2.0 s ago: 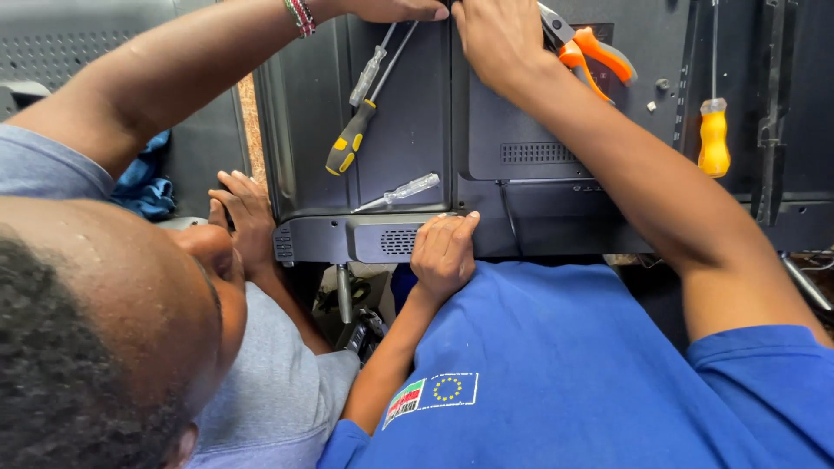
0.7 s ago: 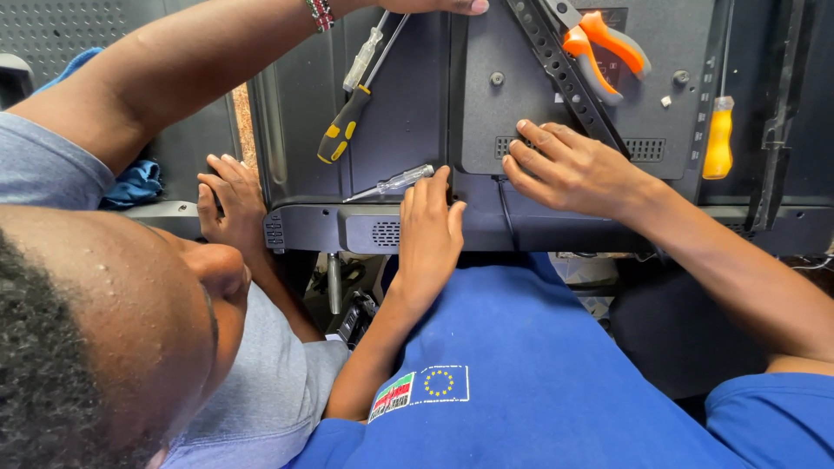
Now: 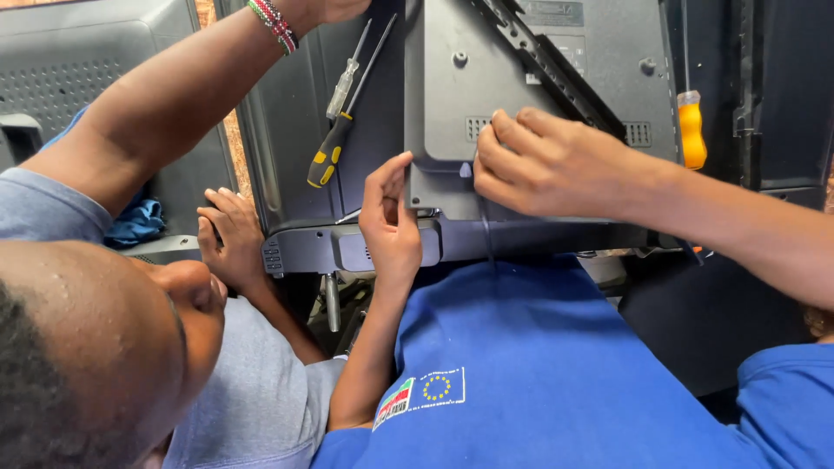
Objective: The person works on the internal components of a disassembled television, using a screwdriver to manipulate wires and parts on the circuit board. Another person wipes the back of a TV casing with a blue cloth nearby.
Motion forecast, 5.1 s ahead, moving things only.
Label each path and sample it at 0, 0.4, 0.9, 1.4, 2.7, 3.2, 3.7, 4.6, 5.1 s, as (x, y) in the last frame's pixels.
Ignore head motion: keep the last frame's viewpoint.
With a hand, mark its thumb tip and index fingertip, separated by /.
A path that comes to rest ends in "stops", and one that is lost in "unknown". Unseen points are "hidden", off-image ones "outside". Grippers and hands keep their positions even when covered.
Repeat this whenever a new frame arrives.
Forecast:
dark grey TV back cover with mounting rail: (541, 91) (545, 102) (583, 93) (616, 90) (672, 132) hidden hidden (790, 270) (786, 244)
black power cord: (487, 237) (487, 237) (487, 237) (487, 237) (487, 237) (487, 237) (487, 237) (545, 177) (551, 195)
left hand: (410, 190)/(406, 157) (422, 197)/(415, 174) (540, 255)/(545, 192) (579, 281)/(583, 180) (500, 259)/(517, 231) (495, 279)/(511, 253) (518, 314)/(542, 285) (514, 147)/(513, 154) (530, 142)/(520, 158)
right hand: (488, 157)/(489, 158) (488, 193)/(481, 195) (593, 221)/(600, 218) (643, 164)/(684, 116) (748, 171)/(800, 142) unknown

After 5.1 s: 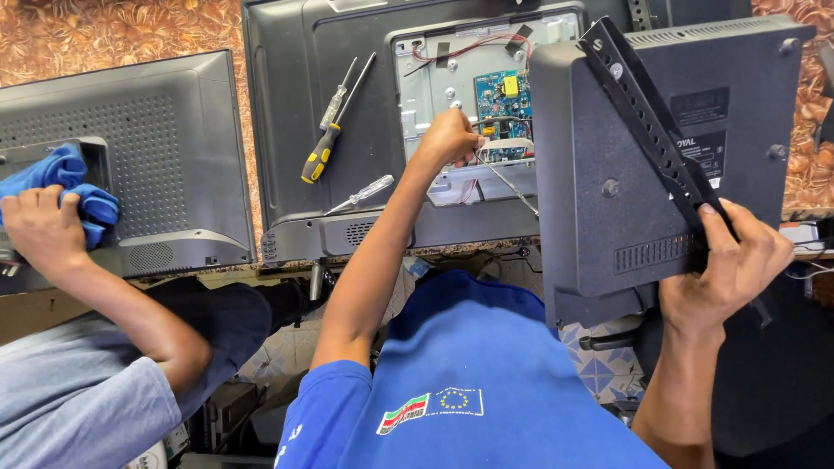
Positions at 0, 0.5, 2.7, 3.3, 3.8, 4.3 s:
dark grey TV back cover with mounting rail: (665, 163) (658, 170) outside outside outside outside
black power cord: (508, 185) (501, 197) (321, 351) (409, 324) (449, 321) (420, 248)
left hand: (484, 140)/(476, 152) (455, 145)/(456, 152) (176, 243)/(227, 237) (165, 177)/(199, 147) (167, 110)/(194, 92) (456, 355)/(490, 375)
right hand: (686, 209)/(707, 208) (683, 218)/(697, 218) outside outside outside/(816, 30) (562, 233)/(516, 225)

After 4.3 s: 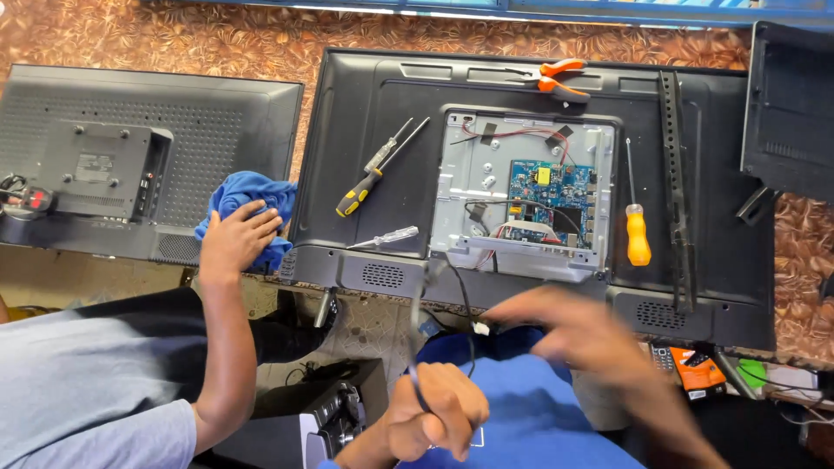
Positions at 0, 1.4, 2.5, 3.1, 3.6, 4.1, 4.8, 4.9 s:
black power cord: (430, 332) (511, 364) (468, 375) (400, 334) (524, 292) (548, 296) hidden hidden
left hand: (436, 430)/(461, 456) (432, 400)/(439, 427) (472, 441)/(453, 413) (354, 303)/(352, 341) (510, 345)/(496, 360) (561, 363)/(535, 375) (446, 217)/(447, 211) (408, 200)/(406, 198)
right hand: (553, 337)/(515, 316) (564, 230)/(549, 197) (475, 265)/(473, 268) (441, 394)/(442, 396) (593, 243)/(579, 274) (532, 318)/(523, 300) unknown

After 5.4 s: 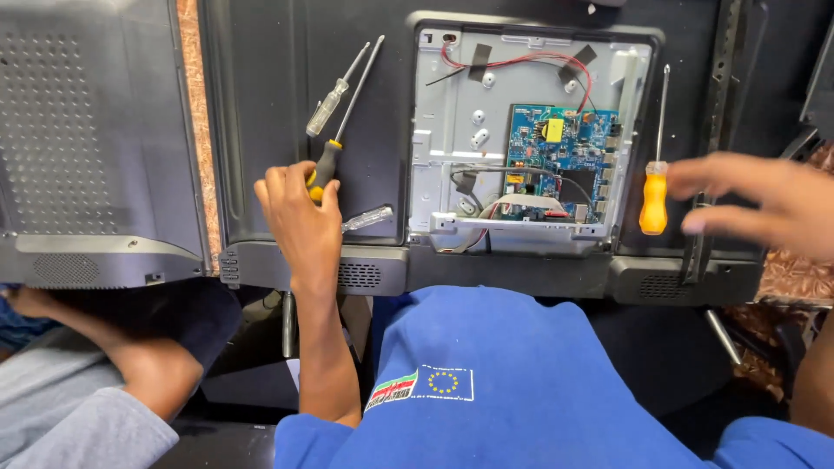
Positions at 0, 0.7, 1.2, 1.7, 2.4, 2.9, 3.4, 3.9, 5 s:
black and yellow screwdriver: (332, 147) (652, 239) outside (798, 382) (790, 349) (735, 323) (705, 309) (664, 252) (582, 296)
grey ribbon cable with red connector: (528, 202) (528, 202) hidden hidden (547, 230) (534, 210) (466, 167) (442, 171) (515, 192)
left hand: (335, 186)/(317, 174) (541, 237)/(537, 231) (532, 220)/(547, 226) (537, 209)/(548, 222) (551, 226)/(544, 229) (507, 213)/(509, 208) (454, 198)/(456, 181) (447, 192)/(444, 191) (425, 230)/(445, 221)
right hand: (692, 220)/(669, 168) (616, 260)/(655, 229) (814, 293)/outside outside outside outside (800, 347)/(822, 302) (713, 271)/(748, 249) (606, 328)/(634, 301)

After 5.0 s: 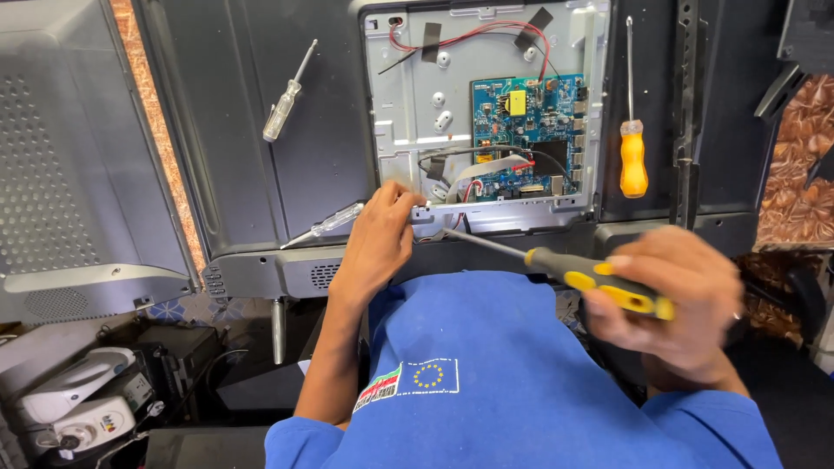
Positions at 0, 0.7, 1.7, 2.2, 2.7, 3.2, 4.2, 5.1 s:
black and yellow screwdriver: (560, 267) (494, 247) (473, 238) (463, 247) (470, 230) (457, 237) (448, 246) (453, 258)
left hand: (401, 218)/(420, 206) (421, 215)/(426, 210) (421, 211)/(428, 212) (419, 214)/(428, 207) (438, 224)/(431, 211) (454, 235)/(454, 228) (447, 237)/(441, 216) (438, 230)/(448, 228)
right hand: (585, 298)/(613, 266) (507, 280)/(511, 257) (490, 275)/(484, 250) (480, 278)/(488, 248) (508, 251)/(488, 225) (482, 266)/(469, 243) (455, 281)/(448, 261) (490, 279)/(430, 277)

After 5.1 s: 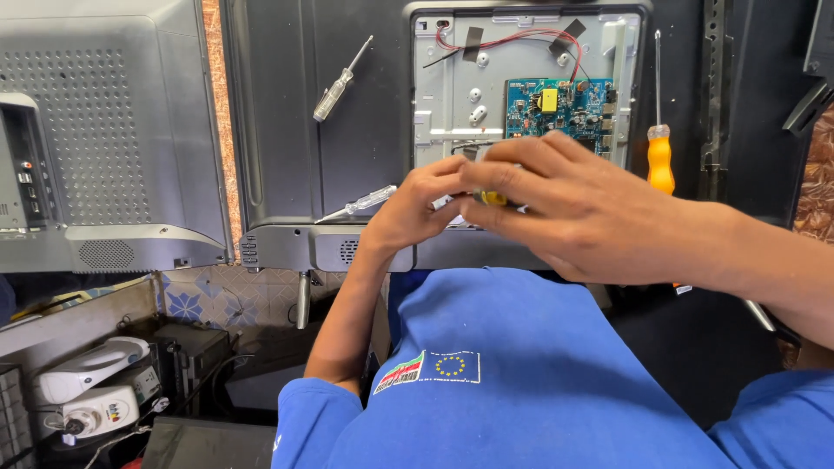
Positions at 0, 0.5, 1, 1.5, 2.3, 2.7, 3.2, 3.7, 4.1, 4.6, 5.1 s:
black and yellow screwdriver: (490, 195) (499, 175) (583, 184) (567, 204) (521, 198) (506, 216) (512, 188) (496, 196) (485, 189) (493, 199) (521, 199)
left hand: (471, 196)/(481, 192) (474, 188)/(463, 194) (452, 201)/(460, 192) (439, 187)/(450, 199) (447, 195)/(462, 190) (446, 194)/(462, 190) (449, 196)/(461, 190) (449, 197)/(462, 191) (469, 201)/(479, 201) (488, 204)/(485, 190) (460, 198)/(464, 182)
right hand: (522, 222)/(467, 209) (497, 223)/(471, 194) (626, 205)/(629, 190) (601, 230)/(606, 214) (559, 234)/(543, 224) (540, 255)/(518, 253) (537, 207)/(533, 189) (485, 247)/(494, 202) (475, 240)/(466, 185) (493, 242)/(469, 209) (552, 227)/(543, 201)

